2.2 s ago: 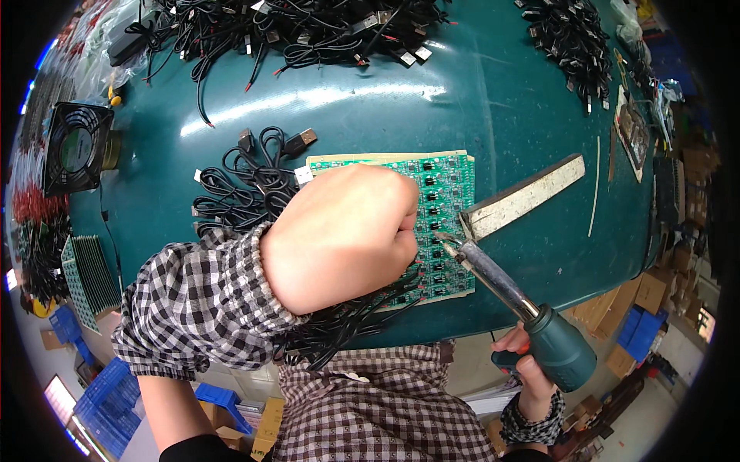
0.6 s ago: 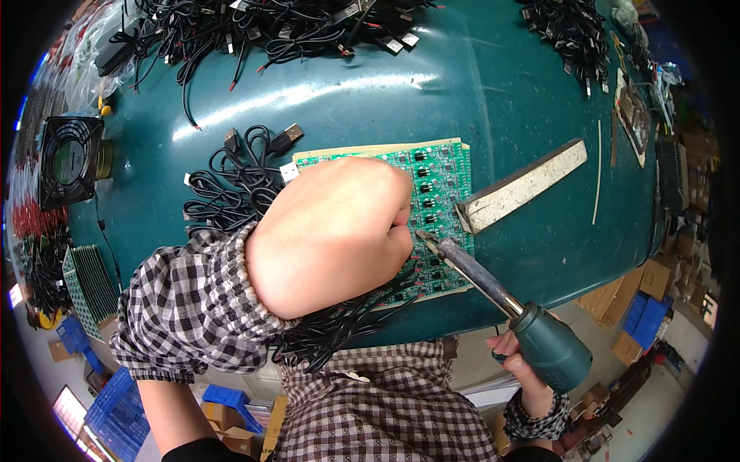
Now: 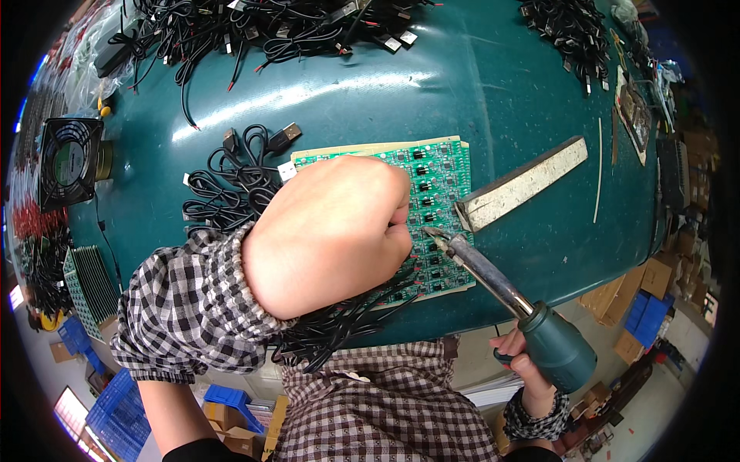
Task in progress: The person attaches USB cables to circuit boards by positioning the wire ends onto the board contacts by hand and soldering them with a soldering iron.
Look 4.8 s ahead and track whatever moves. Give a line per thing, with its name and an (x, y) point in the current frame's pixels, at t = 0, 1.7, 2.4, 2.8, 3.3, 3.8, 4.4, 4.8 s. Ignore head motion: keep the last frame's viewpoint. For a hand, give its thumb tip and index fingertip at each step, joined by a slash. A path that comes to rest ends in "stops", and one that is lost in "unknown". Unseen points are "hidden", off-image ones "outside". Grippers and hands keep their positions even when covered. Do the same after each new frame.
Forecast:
green soldering gun: (534, 319) (524, 324) (529, 324) (548, 310) (604, 246) (603, 241) (632, 251) (591, 206)
black USB cable: (287, 174) (289, 195) (288, 195) (288, 193) (295, 196) stops
black USB cable: hidden hidden hidden hidden (352, 15) outside (498, 253) (487, 282)
left hand: (383, 223)/(376, 218) (392, 241)/(389, 234) (391, 242)/(387, 235) (393, 238)/(387, 232) (341, 52)/(333, 29) outside (478, 277)/(477, 259) (474, 299)/(463, 289)
right hand: (496, 365)/(517, 320) (486, 369)/(506, 326) (495, 368)/(510, 328) (530, 350)/(524, 305) (604, 266)/(580, 246) (604, 269)/(580, 248) (581, 318)/(590, 240) (500, 277)/(543, 205)

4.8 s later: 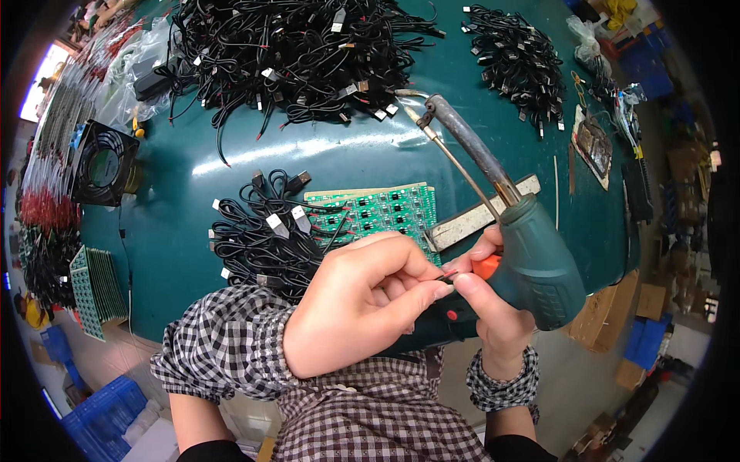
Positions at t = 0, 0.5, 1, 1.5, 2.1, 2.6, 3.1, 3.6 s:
green soldering gun: (520, 217) (514, 205) (537, 225) (545, 248) (541, 268) (522, 304) (511, 316) (509, 317)
black USB cable: (444, 280) (444, 283) (414, 307) (366, 250) (301, 210) stops
left hand: (435, 292)/(426, 286) (431, 295)/(428, 288) (439, 294)/(438, 289) (342, 259)/(353, 257) (366, 246)/(370, 243) stops
right hand: (455, 277)/(482, 222) (463, 277)/(484, 224) (463, 286)/(494, 240) (476, 299)/(506, 259) (504, 312)/(514, 283) (506, 347)/(494, 319) (488, 359)/(493, 323) (489, 359)/(495, 321)

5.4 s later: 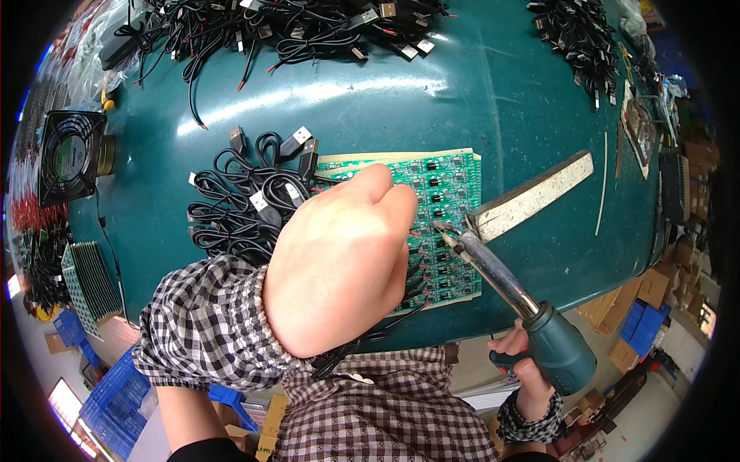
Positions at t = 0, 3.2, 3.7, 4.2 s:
green soldering gun: (539, 319) (530, 326) (536, 324) (558, 305)
right hand: (506, 368)/(520, 320) (496, 377)/(515, 324) (506, 372)/(518, 324) (548, 352)/(533, 301)

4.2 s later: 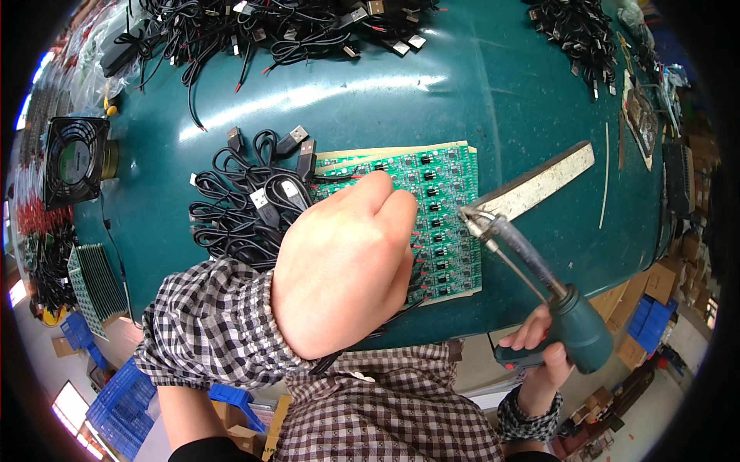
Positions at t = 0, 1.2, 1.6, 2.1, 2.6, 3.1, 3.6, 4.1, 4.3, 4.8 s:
green soldering gun: (564, 303) (611, 214) (611, 208) (620, 221) (600, 210) (592, 204) (603, 222) (607, 258) (585, 239) (599, 231)
black USB cable: (293, 186) (314, 185) stops
black USB cable: hidden (298, 12) (305, 98) (371, 126) (479, 320) (491, 316) (483, 297) (431, 344) (487, 334) (357, 364)
left hand: (391, 241)/(398, 237) (297, 19)/(290, 28) (285, 102)/(268, 104) (348, 153)/(336, 147) (454, 332)/(448, 322) (472, 329)/(465, 315) (469, 314)/(451, 315) (468, 330)/(461, 332) (457, 341)/(465, 344) (358, 362)/(363, 370)
right hand: (554, 352)/(539, 298) (615, 238)/(589, 219) (618, 239)/(592, 219) (622, 256)/(597, 223) (504, 302)/(552, 230) (508, 304)/(547, 230) (488, 302)/(546, 238) (503, 320)/(553, 273) (503, 322)/(545, 260) (559, 297)/(566, 243)

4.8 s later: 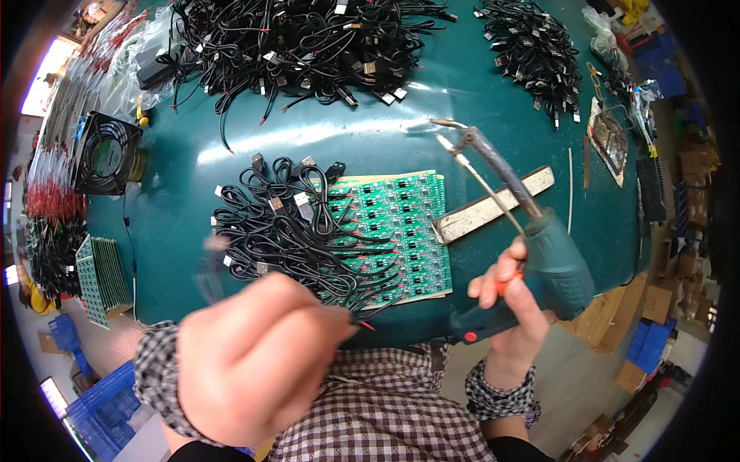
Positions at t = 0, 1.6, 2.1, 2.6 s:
green soldering gun: (541, 228) (519, 303) (516, 306) (514, 306)
black USB cable: (341, 314) (316, 178) (317, 178) hidden
left hand: (342, 318)/(345, 313) (370, 227)/(372, 219) (370, 227)/(371, 219) unknown
right hand: (511, 283)/(515, 242) (491, 349)/(502, 308) (486, 352)/(503, 307) (484, 352)/(503, 307)

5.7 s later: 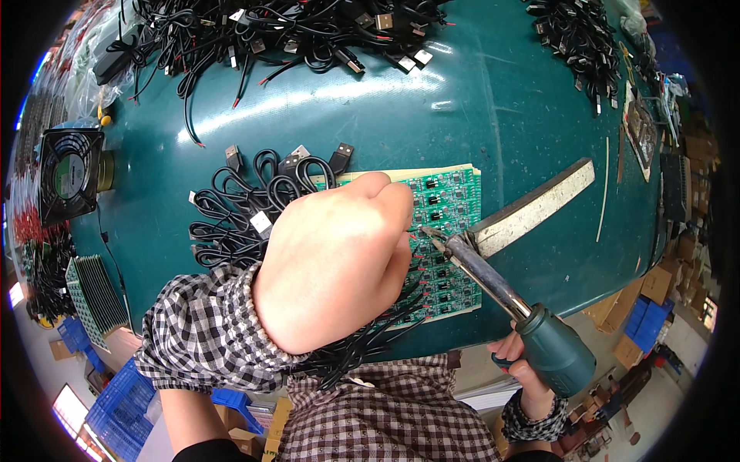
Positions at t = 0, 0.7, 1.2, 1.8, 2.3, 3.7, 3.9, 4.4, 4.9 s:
green soldering gun: (532, 322) (542, 319) (548, 323) (537, 328) (534, 328) (550, 319) (547, 319) (537, 326) (546, 318)
right hand: (499, 371)/(516, 322) (509, 372)/(523, 324) (526, 372)/(527, 325) (500, 374)/(515, 338) (499, 374)/(511, 342) (526, 368)/(525, 333) (524, 368)/(525, 330) (507, 374)/(513, 336) (526, 372)/(522, 319)

